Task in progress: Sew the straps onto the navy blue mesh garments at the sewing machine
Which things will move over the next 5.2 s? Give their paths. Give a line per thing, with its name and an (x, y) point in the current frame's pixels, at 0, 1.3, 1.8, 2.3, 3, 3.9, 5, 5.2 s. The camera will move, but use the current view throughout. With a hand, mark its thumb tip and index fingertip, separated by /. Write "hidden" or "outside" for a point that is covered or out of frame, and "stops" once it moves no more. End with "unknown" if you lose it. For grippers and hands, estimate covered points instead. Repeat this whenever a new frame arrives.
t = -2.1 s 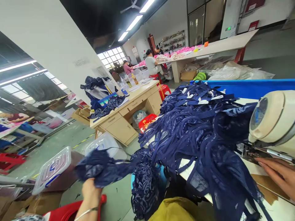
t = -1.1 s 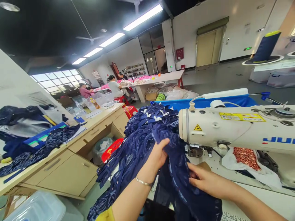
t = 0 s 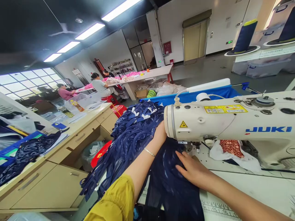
navy blue mesh garment: (171, 178) (174, 181) (172, 179) (174, 182) (172, 183) (170, 182) (171, 182) (172, 185)
right hand: (178, 165)/(177, 152) (186, 146)/(184, 145) (184, 147)/(183, 148) (185, 147)/(183, 147) (189, 151)/(185, 147) (193, 152)/(184, 148) unknown

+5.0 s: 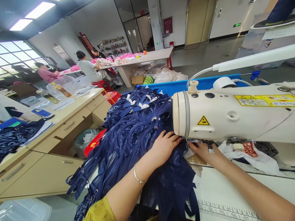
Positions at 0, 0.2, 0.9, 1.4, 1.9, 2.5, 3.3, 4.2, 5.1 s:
navy blue mesh garment: (172, 180) (173, 181) (173, 180) (173, 179) (173, 176) (173, 177) (173, 173) (164, 171) (142, 163)
left hand: (175, 144)/(180, 141) (174, 145)/(180, 141) (174, 144)/(180, 141) (174, 144)/(180, 141) (174, 145)/(181, 140) (171, 145)/(178, 141) (174, 139)/(177, 138) (176, 149)/(178, 136) (144, 158)/(159, 142)

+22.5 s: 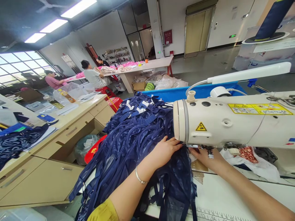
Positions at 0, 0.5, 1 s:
navy blue mesh garment: (173, 178) (168, 174) (162, 172)
left hand: (175, 149)/(183, 147) (169, 148)/(176, 143) (164, 148)/(174, 143)
right hand: (197, 151)/(188, 148) (190, 150)/(188, 148) (231, 128)/(228, 113)

